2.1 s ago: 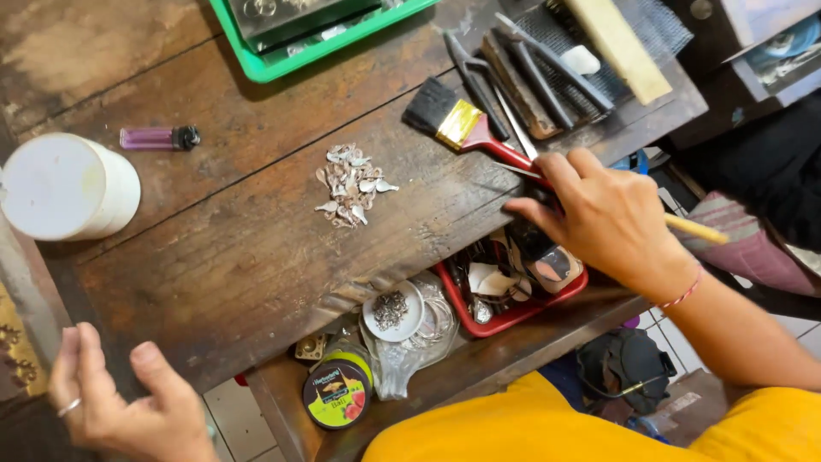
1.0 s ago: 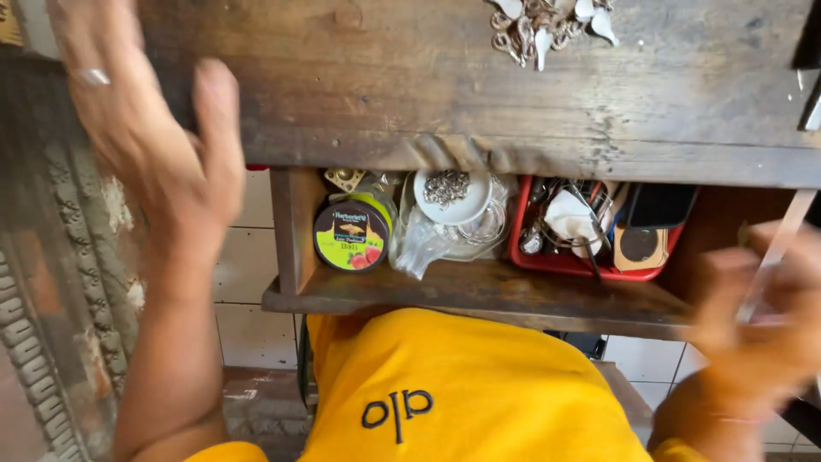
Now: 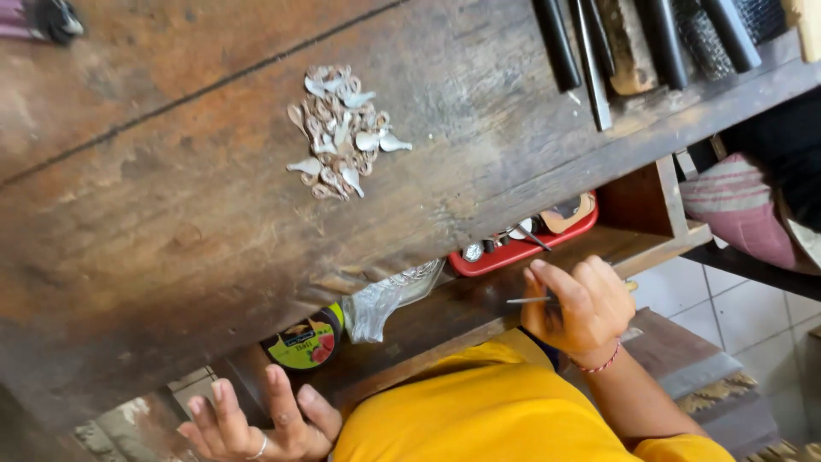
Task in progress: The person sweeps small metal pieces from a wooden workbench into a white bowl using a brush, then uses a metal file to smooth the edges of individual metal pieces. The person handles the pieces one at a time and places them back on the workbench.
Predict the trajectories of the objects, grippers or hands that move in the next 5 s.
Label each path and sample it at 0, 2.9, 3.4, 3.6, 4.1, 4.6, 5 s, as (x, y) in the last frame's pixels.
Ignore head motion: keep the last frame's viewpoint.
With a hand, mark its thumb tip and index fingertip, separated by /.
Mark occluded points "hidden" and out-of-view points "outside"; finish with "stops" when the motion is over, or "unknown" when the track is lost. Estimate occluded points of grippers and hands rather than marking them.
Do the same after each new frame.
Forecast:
metal file with wooden handle: (554, 299) (599, 262) (548, 210) (585, 210) (686, 210) (531, 79) (383, 125)
wooden drawer: (475, 305) (452, 285) stops
left hand: (303, 396)/(271, 368) outside unknown
right hand: (535, 276)/(538, 264) (514, 274)/(524, 256) (544, 219)/(523, 182) unknown

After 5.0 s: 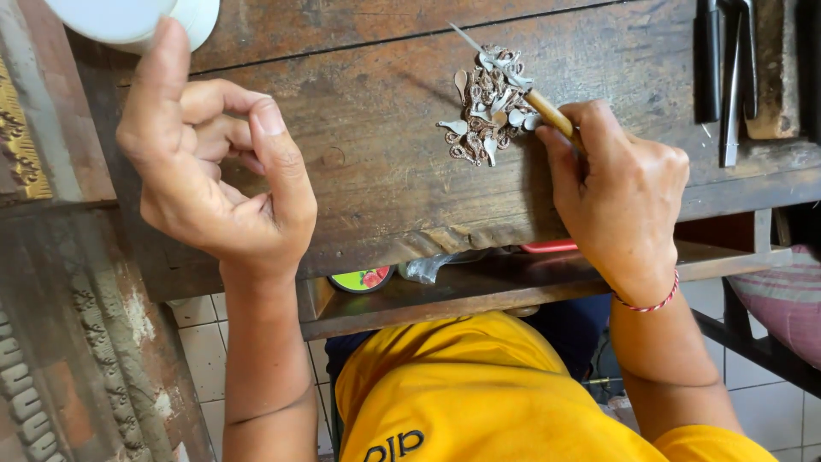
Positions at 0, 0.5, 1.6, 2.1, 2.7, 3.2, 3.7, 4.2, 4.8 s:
metal file with wooden handle: (539, 103) (552, 119) (578, 242) (566, 233) (608, 302) (596, 313) (500, 312) (264, 338) (274, 307)
small clear plastic bag: (423, 269) (423, 269) (423, 269) (423, 269) (423, 269) (423, 269) (423, 269) (405, 279) (516, 271)
small teardrop metal piece: hidden hidden (512, 278) (515, 281) hidden hidden (412, 357) hidden hidden
left hand: (254, 98)/(160, 44) (338, 137)/(328, 111) (501, 287)/(509, 287) (509, 297)/(513, 280) (355, 312)/(354, 315) (366, 318)/(366, 317) (403, 350)/(404, 347) (269, 347)/(264, 343) (269, 305)/(263, 296)
right hand: (546, 124)/(565, 126) (558, 149)/(568, 155) (528, 278)/(525, 269) (532, 274)/(527, 269) (598, 313)/(577, 325) (589, 325)/(584, 328) (513, 337)/(485, 300) (449, 308)/(430, 287) (579, 316)/(548, 291)

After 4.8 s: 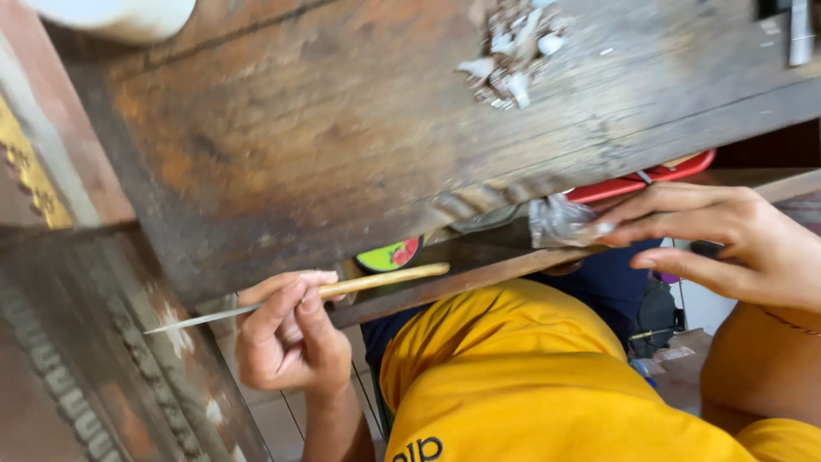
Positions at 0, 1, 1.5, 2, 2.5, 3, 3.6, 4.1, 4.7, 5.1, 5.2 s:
metal file with wooden handle: (308, 295) (294, 221) stops
small clear plastic bag: (561, 222) (623, 274) (501, 218) (531, 197) (522, 172) (518, 157) (548, 204) (566, 165) (548, 131) (690, 13) outside
white stone-like lump: hidden hidden hidden outside (656, 25) (602, 47) outside (662, 45) (632, 16) (666, 33) (558, 54)
left hand: (304, 291)/(296, 282) (584, 245)/(597, 220) (462, 146)/(465, 137) (554, 115)/(489, 128) (584, 83)/(576, 80) (541, 39)/(537, 34) (550, 118)/(593, 124) (563, 131)/(611, 140) (541, 58)/(593, 44) (521, 73)/outside (546, 96)/outside
right hand: (639, 261)/(598, 240) outside unknown

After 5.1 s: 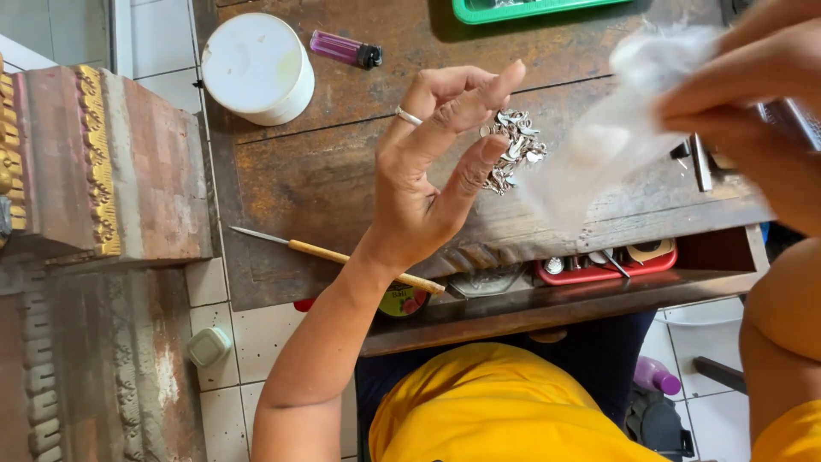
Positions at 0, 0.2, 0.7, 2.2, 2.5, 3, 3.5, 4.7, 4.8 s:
small clear plastic bag: (609, 135) (593, 116) (621, 160) (576, 296) (583, 308) (593, 321) (573, 312) (597, 317) (601, 333)
white stone-like lump: (597, 144) (535, 150) hidden hidden hidden hidden hidden hidden hidden
left hand: (499, 143)/(507, 80) (510, 153)/(521, 74) (575, 235)/(559, 262) (579, 310)/(579, 301) (579, 307)/(612, 294) (578, 312)/(593, 305) (564, 323)/(568, 320) (592, 324)/(600, 305) (587, 330)/(593, 322)
right hand: (661, 113)/(656, 118) (654, 90)/(647, 80) (708, 302)/(726, 209) (598, 347)/(600, 323) (602, 318)/(598, 308) (609, 316)/(590, 311) (585, 317)/(583, 315) (597, 334)/(605, 314) (587, 351)/(608, 321)

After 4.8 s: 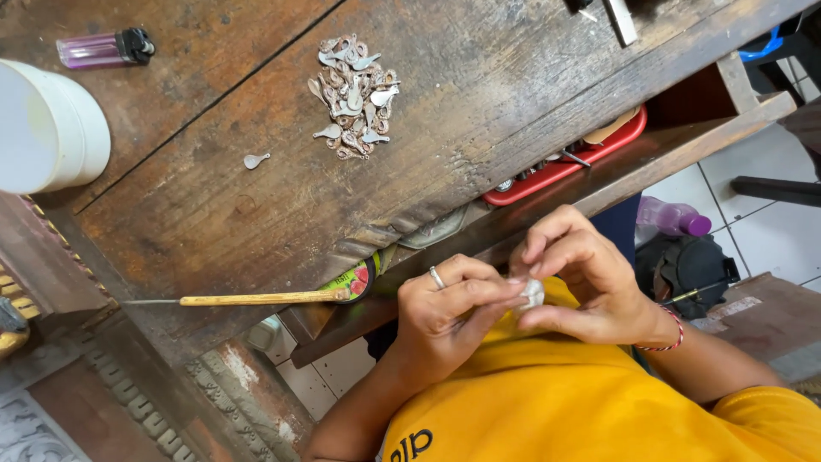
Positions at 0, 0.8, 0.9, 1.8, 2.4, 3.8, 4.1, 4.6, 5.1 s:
metal file with wooden handle: (240, 299) (240, 299) (240, 299) (240, 299) (229, 299) (403, 314) (483, 320) (502, 264) (625, 213)
wooden drawer: (526, 221) (526, 221) (526, 221) (526, 221) (526, 221) (526, 221) (516, 226) (509, 223) (451, 234)
small teardrop metal piece: (255, 160) (255, 160) (255, 160) (255, 160) (255, 160) hidden (305, 335) (317, 316) (332, 292)
left hand: (512, 297)/(519, 285) (112, 338)/(107, 302) (109, 334)/(106, 305) (118, 322)/(122, 296) (97, 357)/(101, 325) (300, 366)/(301, 340) (299, 352)/(295, 332) (284, 347)/(283, 329) (333, 302)/(317, 305)
right hand: (523, 315)/(538, 277) (519, 176)/(503, 157) (519, 158)/(487, 156) (460, 251)/(443, 230) (282, 331)/(253, 292) (445, 276)/(420, 266) (471, 281)/(462, 271) (497, 245)/(493, 215) (554, 242)/(551, 193)

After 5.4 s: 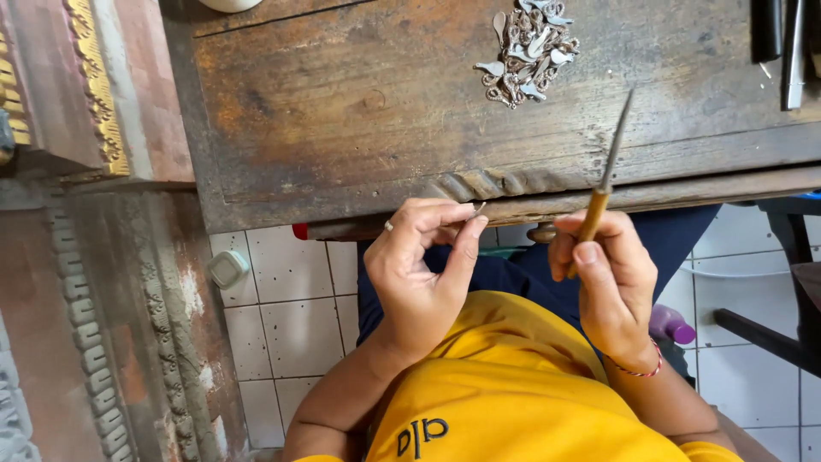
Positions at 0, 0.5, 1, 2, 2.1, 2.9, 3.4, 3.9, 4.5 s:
metal file with wooden handle: (598, 205) (540, 234) (511, 230) (518, 243) (515, 240) (526, 236) (528, 233) (533, 246) (517, 226)
small teardrop metal piece: (478, 210) (482, 193) (477, 192) (473, 189) (473, 192) (481, 193) (486, 191) stops
left hand: (477, 220)/(467, 216) (474, 198)/(480, 196) (469, 196)/(471, 193) (466, 191)/(472, 216) (467, 190)/(470, 216) (461, 196)/(468, 216) (480, 192)/(479, 189) (479, 190)/(475, 214) (477, 187)/(475, 218)
right hand: (586, 248)/(566, 227) (550, 274)/(552, 224) (527, 262)/(509, 230) (540, 286)/(525, 253) (537, 277)/(520, 246) (558, 270)/(528, 242) (560, 265)/(535, 237) (564, 280)/(533, 253) (548, 265)/(518, 236)

